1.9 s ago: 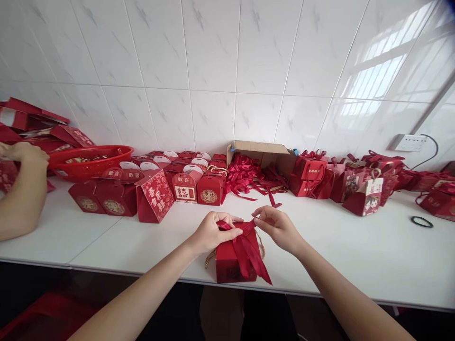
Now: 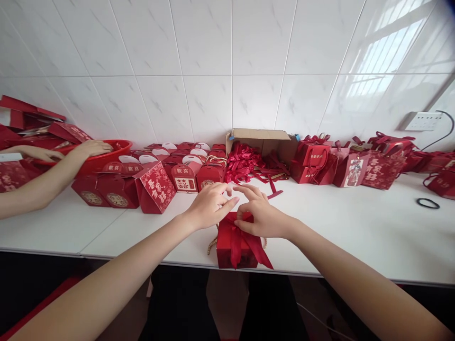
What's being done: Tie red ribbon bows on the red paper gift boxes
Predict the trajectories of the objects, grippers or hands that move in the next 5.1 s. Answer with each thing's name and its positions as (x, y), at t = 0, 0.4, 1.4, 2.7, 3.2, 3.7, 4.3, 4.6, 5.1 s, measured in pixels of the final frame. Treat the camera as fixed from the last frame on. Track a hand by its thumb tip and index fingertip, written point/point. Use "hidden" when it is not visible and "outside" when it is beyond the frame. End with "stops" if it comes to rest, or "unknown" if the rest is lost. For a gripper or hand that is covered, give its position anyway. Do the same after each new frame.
red gift box with bow and rope handles: (237, 244) (237, 240) (322, 192) (331, 178) stops
short dark red ribbon strap: (275, 194) (275, 194) (275, 194) (247, 170) (218, 182) (220, 190) (223, 197) (227, 206) (228, 206)
left hand: (239, 199)/(229, 215) (206, 204)/(213, 198) (197, 213)/(200, 213) (227, 199)/(227, 205) unknown
right hand: (238, 224)/(241, 227) (256, 205)/(254, 207) (332, 169)/(335, 172) (250, 177)/(256, 179) (232, 193)/(223, 183) (227, 194)/(217, 186) (227, 201)/(224, 197) (226, 210)/(225, 207) (226, 209)/(226, 203)

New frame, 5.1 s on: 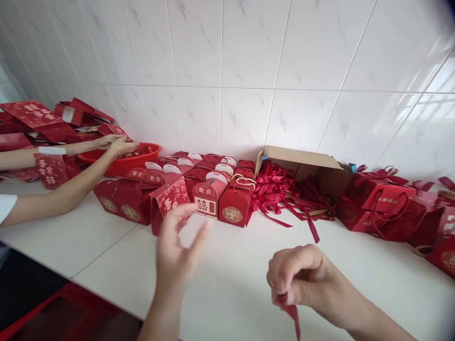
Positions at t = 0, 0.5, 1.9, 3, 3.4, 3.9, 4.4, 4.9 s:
triangular red floral gift box: (169, 202) (202, 240) (259, 277) (262, 306) (267, 292) (268, 295) (273, 297) (266, 284)
short dark red ribbon strap: (290, 310) (280, 291) (282, 259) outside outside (245, 329) (244, 329) outside
left hand: (205, 219)/(193, 207) (196, 218)/(170, 190) (267, 283)/(243, 254) (177, 329)/(156, 339) (248, 339)/(259, 308) (262, 317)/(276, 312) (263, 322)/(284, 319) (261, 322)/(272, 333)
right hand: (280, 303)/(284, 295) (287, 294)/(291, 292) (268, 264)/(282, 266) outside outside outside (279, 340)/(296, 340) (284, 334)/(294, 335)

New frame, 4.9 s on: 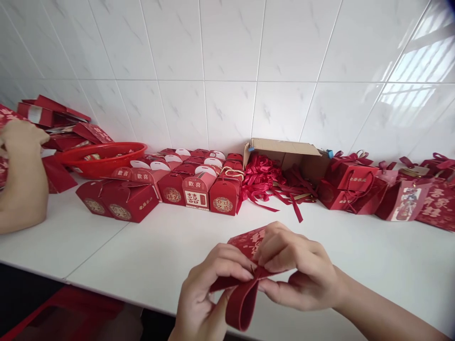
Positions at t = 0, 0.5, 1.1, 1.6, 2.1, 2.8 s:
short dark red ribbon strap: (242, 303) (239, 300) (237, 288) (238, 251) (254, 251) (260, 241)
left hand: (243, 280)/(252, 286) (239, 279)/(251, 283) (237, 269)/(233, 259) (232, 253)/(215, 233) (245, 255)/(226, 229) (253, 249)/(234, 226)
right hand: (260, 284)/(266, 281) (260, 284)/(248, 270) (253, 277)/(248, 270) (248, 257)/(239, 248) (263, 254)/(259, 254) (269, 255)/(267, 227)

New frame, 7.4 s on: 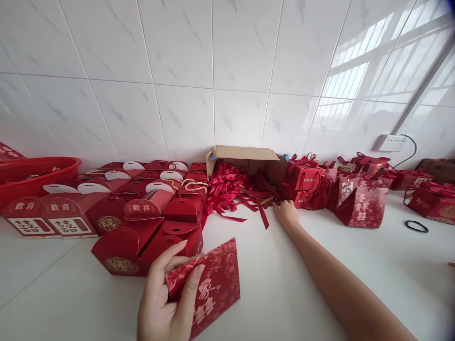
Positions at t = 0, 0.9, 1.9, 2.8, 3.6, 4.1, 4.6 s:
triangular red floral gift box: (208, 284) (206, 293) (176, 300) (199, 290) (201, 298) (206, 307) (220, 278)
short dark red ribbon strap: hidden (260, 205) outside outside (206, 293) (193, 304) (177, 273)
left hand: (196, 264)/(182, 245) (193, 256)/(194, 232) (179, 298)/(191, 296) (184, 270)/(174, 236) (190, 265)/(190, 270) (189, 263)/(191, 266) (171, 282)/(164, 293)
right hand: (275, 204)/(280, 203) (269, 176)/(269, 158) (196, 312)/(188, 315) (233, 290)/(220, 315) (215, 262)/(212, 265) (209, 252)/(216, 246) (224, 245)/(234, 242)

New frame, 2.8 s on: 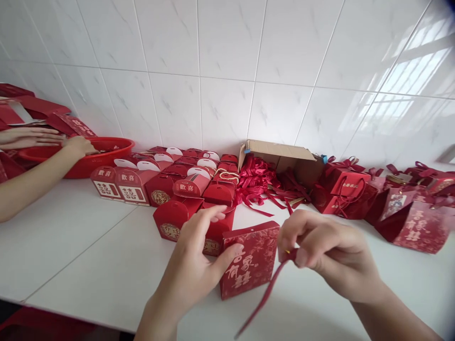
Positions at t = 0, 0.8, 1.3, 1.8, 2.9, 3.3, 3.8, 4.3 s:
triangular red floral gift box: (249, 260) (252, 262) (260, 269) (270, 250) (263, 280) (262, 268) (262, 250) (262, 263)
short dark red ribbon strap: (267, 294) (257, 262) (249, 268) (232, 241) (246, 282) (248, 275) (247, 288) (247, 294)
left hand: (234, 241)/(227, 211) (243, 237)/(242, 241) (245, 234)/(244, 238) (226, 247)/(220, 255) (253, 273)/(266, 271) (252, 277)/(262, 263) (249, 271)/(266, 274) (247, 280)/(261, 278)
right hand: (304, 260)/(303, 274) (264, 239)/(261, 242) (261, 229)/(265, 226) (274, 226)/(284, 225) (274, 281)/(278, 282) (274, 266)/(277, 268) (271, 268)/(259, 256) (276, 267)/(270, 273)

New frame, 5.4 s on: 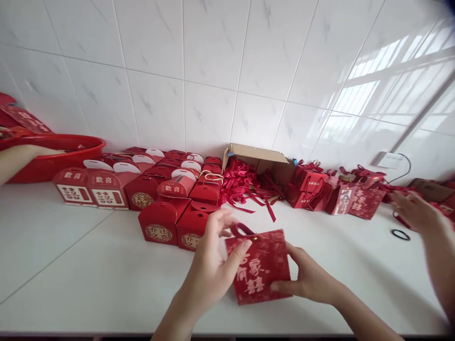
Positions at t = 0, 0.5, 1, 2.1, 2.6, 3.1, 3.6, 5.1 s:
triangular red floral gift box: (260, 267) (336, 214) stops
red gift box with gold emblem: (195, 228) (195, 228) (206, 229) (235, 262) (231, 257) (225, 250) (230, 252) (235, 246)
long red satin ribbon: (271, 210) (271, 210) (275, 212) (312, 231) (342, 227) (291, 243) (285, 245) (269, 243)
left hand: (243, 239)/(233, 214) (203, 212)/(183, 195) (208, 225)/(199, 219) (228, 250)/(228, 225) (227, 241)/(227, 230) (224, 233)/(224, 227) (225, 228)/(228, 231) (215, 219)/(214, 217)
right hand: (275, 288)/(266, 248) (315, 237)/(340, 225) (274, 223)/(270, 215) (270, 222)/(271, 226) (309, 173)/(295, 172) (237, 216)/(239, 219) (236, 224)/(235, 223) (233, 223)/(230, 231)

